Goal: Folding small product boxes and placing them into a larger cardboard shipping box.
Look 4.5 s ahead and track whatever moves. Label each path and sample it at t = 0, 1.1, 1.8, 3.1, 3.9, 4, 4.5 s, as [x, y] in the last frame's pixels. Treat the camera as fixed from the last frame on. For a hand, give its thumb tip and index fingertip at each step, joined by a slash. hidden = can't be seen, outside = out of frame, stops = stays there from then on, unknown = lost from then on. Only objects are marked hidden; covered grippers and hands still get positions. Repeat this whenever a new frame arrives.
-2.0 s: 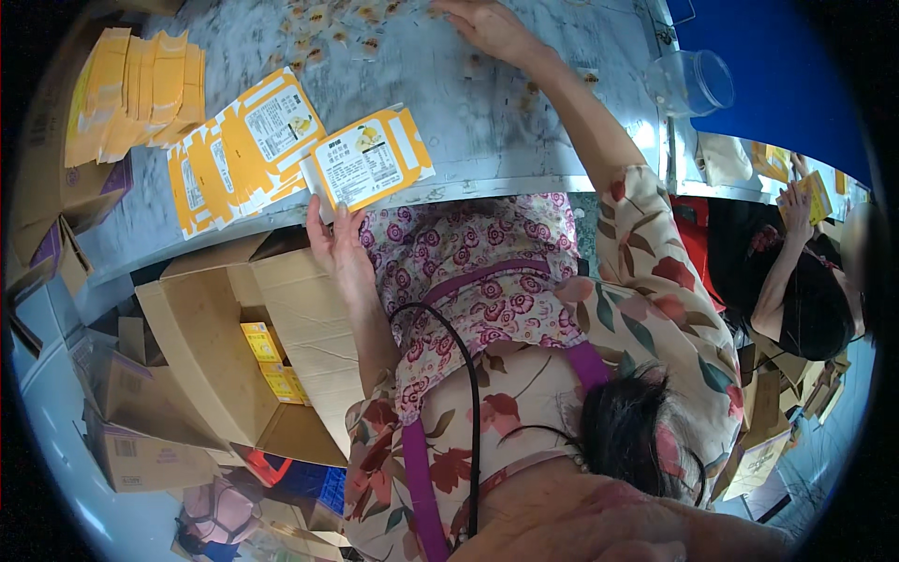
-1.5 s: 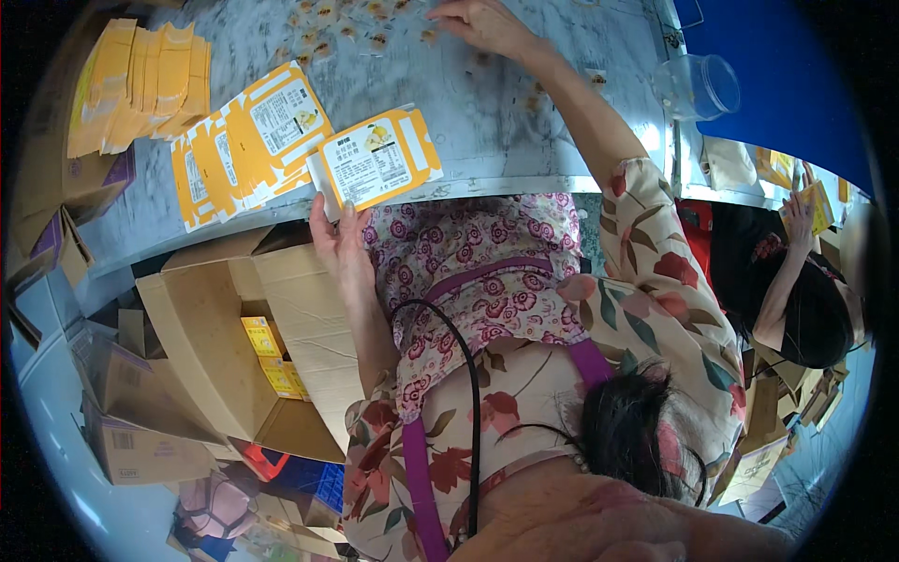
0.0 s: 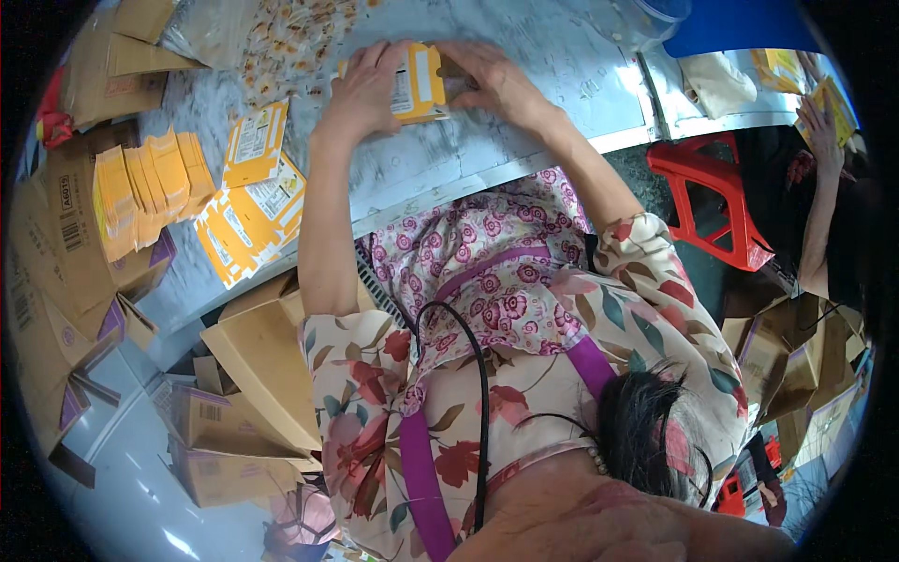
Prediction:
small yellow product box: [405, 84] [383, 166] [444, 274] [268, 369] [295, 372] [296, 369] [349, 338]
left hand: [387, 123]/[402, 46] [385, 144]/[344, 115] [436, 246]/[423, 232] [302, 327]/[300, 307] [317, 334]/[309, 310] [313, 350]/[309, 336] [369, 341]/[370, 335]
right hand: [458, 101]/[441, 43] [441, 118]/[439, 68] [460, 225]/[465, 215] [319, 272]/[305, 238] [292, 314]/[303, 296] [269, 296]/[277, 281] [346, 216]/[343, 215]

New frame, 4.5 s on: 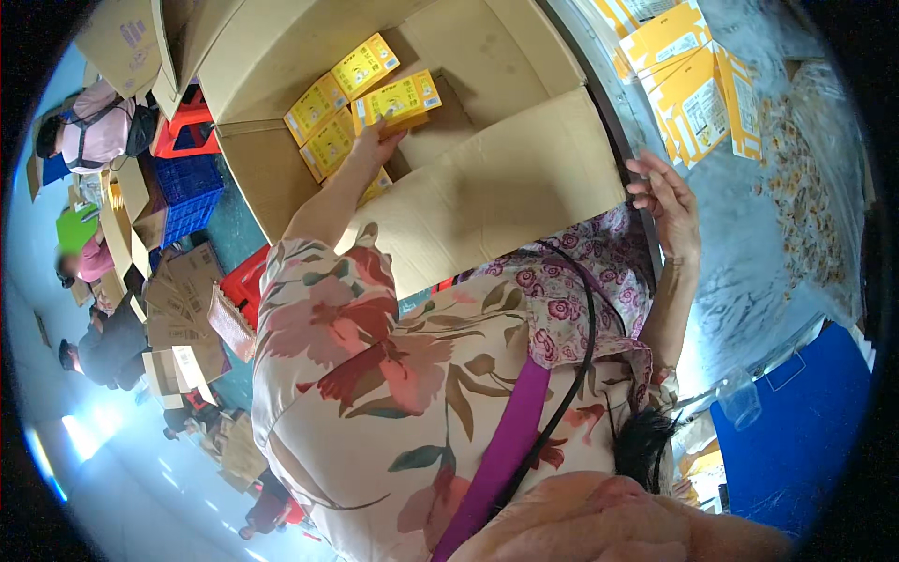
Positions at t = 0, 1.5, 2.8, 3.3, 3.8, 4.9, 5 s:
small yellow product box: [396, 101] hidden [378, 93] stops
thin stack of flat yellow boxes: [700, 101] [700, 101] [728, 99] [702, 212] [706, 209] [665, 127] [666, 129]
left hand: [382, 119]/[385, 116] [599, 16]/outside [713, 110]/[741, 82] [693, 222]/[721, 202] [743, 172]/[736, 167] outside outside
right hand: [652, 173]/[638, 155] [722, 561]/outside [736, 117]/[750, 105] [721, 271]/[710, 226] [721, 234]/[721, 223] [678, 138]/[677, 129] [680, 140]/[678, 131]

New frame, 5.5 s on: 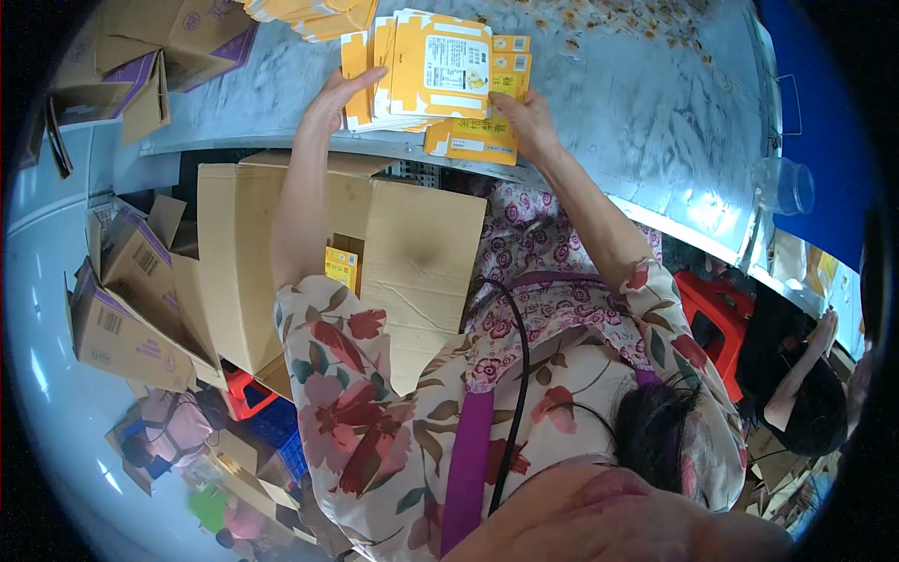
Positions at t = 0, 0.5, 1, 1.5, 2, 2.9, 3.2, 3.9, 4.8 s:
small yellow product box: hidden hidden hidden hidden hidden hidden hidden [389, 63] [418, 88]
thin stack of flat yellow boxes: [485, 124] [490, 125] [517, 103] [447, 60] [404, 64] [385, 61] [388, 54] [386, 66] [381, 69]
stack of flat yellow boxes: [419, 73] [431, 63] [387, 73] [357, 74] [417, 98] [408, 86] [409, 81] [402, 79] [409, 87]
left hand: [383, 71]/[379, 64] [397, 63]/[388, 48] [406, 100]/[399, 66] [353, 83]/[357, 81] [341, 83]/[323, 75] [368, 38]/[356, 29] [363, 45]/[345, 39] [436, 107]/[381, 61] [363, 47]/[366, 36]
right hand: [491, 96]/[487, 89] [500, 105]/[493, 98] [538, 103]/[531, 98] [475, 63]/[462, 61] [467, 67]/[472, 78] [417, 65]/[443, 45] [433, 59]/[460, 25] [413, 36]/[416, 20] [487, 94]/[477, 57]

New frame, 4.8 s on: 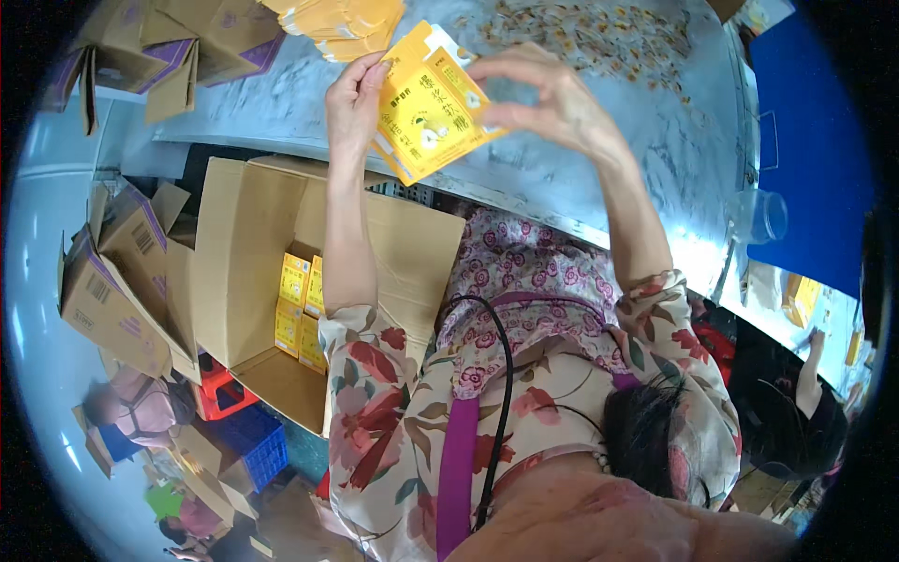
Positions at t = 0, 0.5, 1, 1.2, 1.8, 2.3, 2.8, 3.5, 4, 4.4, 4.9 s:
small yellow product box: [428, 107] [552, 165] [539, 210] [534, 238] [556, 222] [552, 260] [551, 270] [543, 168] [507, 163] [502, 150] [485, 159]
left hand: [387, 66]/[391, 57] [496, 150]/[506, 129] [503, 175]/[510, 160] [514, 215]/[516, 186] [531, 227]/[497, 174] [506, 236]/[515, 228] [532, 261]/[531, 244] [497, 174]/[472, 136] [447, 170]/[429, 149] [440, 170]/[428, 152] [429, 178]/[420, 162]
right hand: [486, 116]/[481, 84] [573, 156]/[579, 142] [559, 220]/[551, 200] [552, 249]/[537, 226] [564, 234]/[594, 180] [570, 235]/[557, 226] [561, 259]/[559, 251] [652, 87]/[653, 67] [628, 143]/[634, 124] [698, 187]/[701, 170] [621, 177]/[629, 146]

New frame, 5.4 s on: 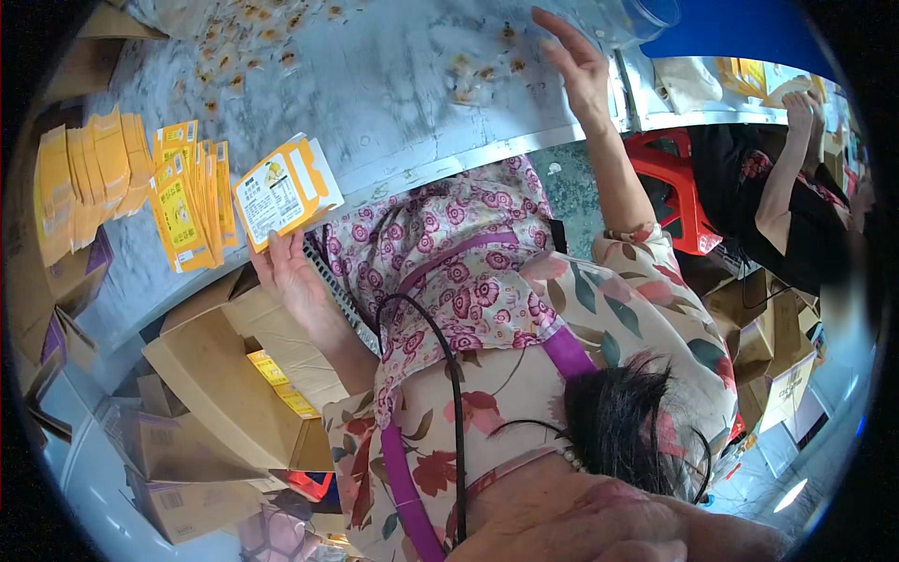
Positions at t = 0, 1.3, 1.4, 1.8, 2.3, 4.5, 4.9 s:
small yellow product box: [284, 191] [275, 184] [275, 184] [275, 184] [275, 184] [353, 70] [298, 87]
handful of wrapped candies: [482, 73] [482, 73] [482, 73] [482, 73] [440, 78] [363, 17] [297, 88]
left hand: [271, 236]/[256, 227] [281, 84]/[268, 61] [291, 77]/[285, 56] [309, 54]/[304, 40] [373, 92]/[369, 45] [390, 107]/[307, 45] [375, 116]/[258, 73]
right hand: [538, 53]/[532, 24] outside outside [408, 13]/[386, 8] [484, 79]/[479, 10] [343, 25]/outside [443, 76]/[441, 51]

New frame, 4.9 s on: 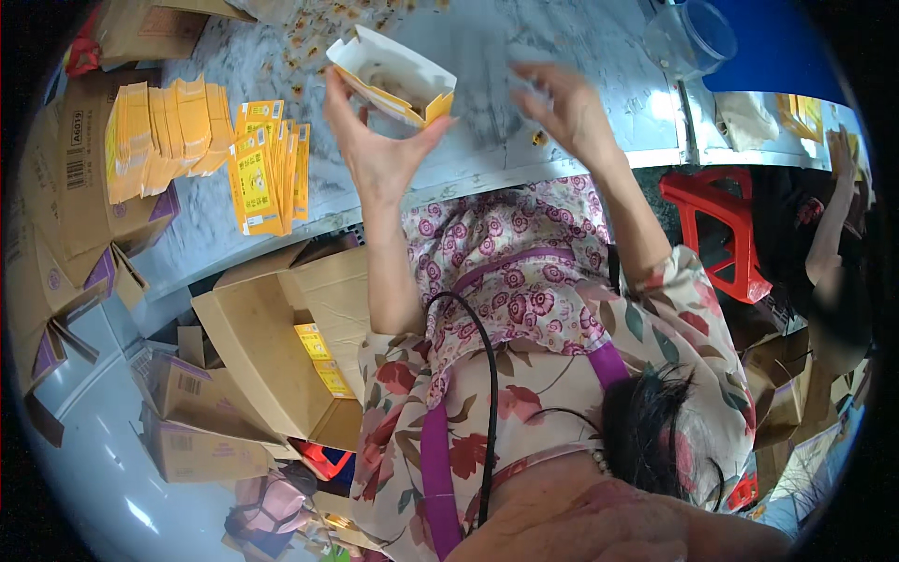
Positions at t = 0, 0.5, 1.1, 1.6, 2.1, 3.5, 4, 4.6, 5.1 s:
small yellow product box: [392, 84] [448, 102] [421, 140] [462, 232] [460, 261] [421, 239] [267, 359] [305, 351] [354, 340]
left hand: [457, 120]/[351, 65] [494, 138]/[376, 81] [454, 153]/[364, 121] [418, 213]/[426, 205] [428, 235]/[430, 216] [404, 244]/[425, 217] [280, 377]/[274, 367] [295, 359]/[285, 352] [355, 325]/[345, 300]
right hand: [522, 92]/[522, 68] [506, 45]/[502, 18] [467, 163]/[468, 95] [490, 190]/[482, 187] [491, 218]/[478, 199] [481, 190]/[445, 149] [510, 123]/[499, 107] [521, 104]/[503, 94] [531, 97]/[511, 83]

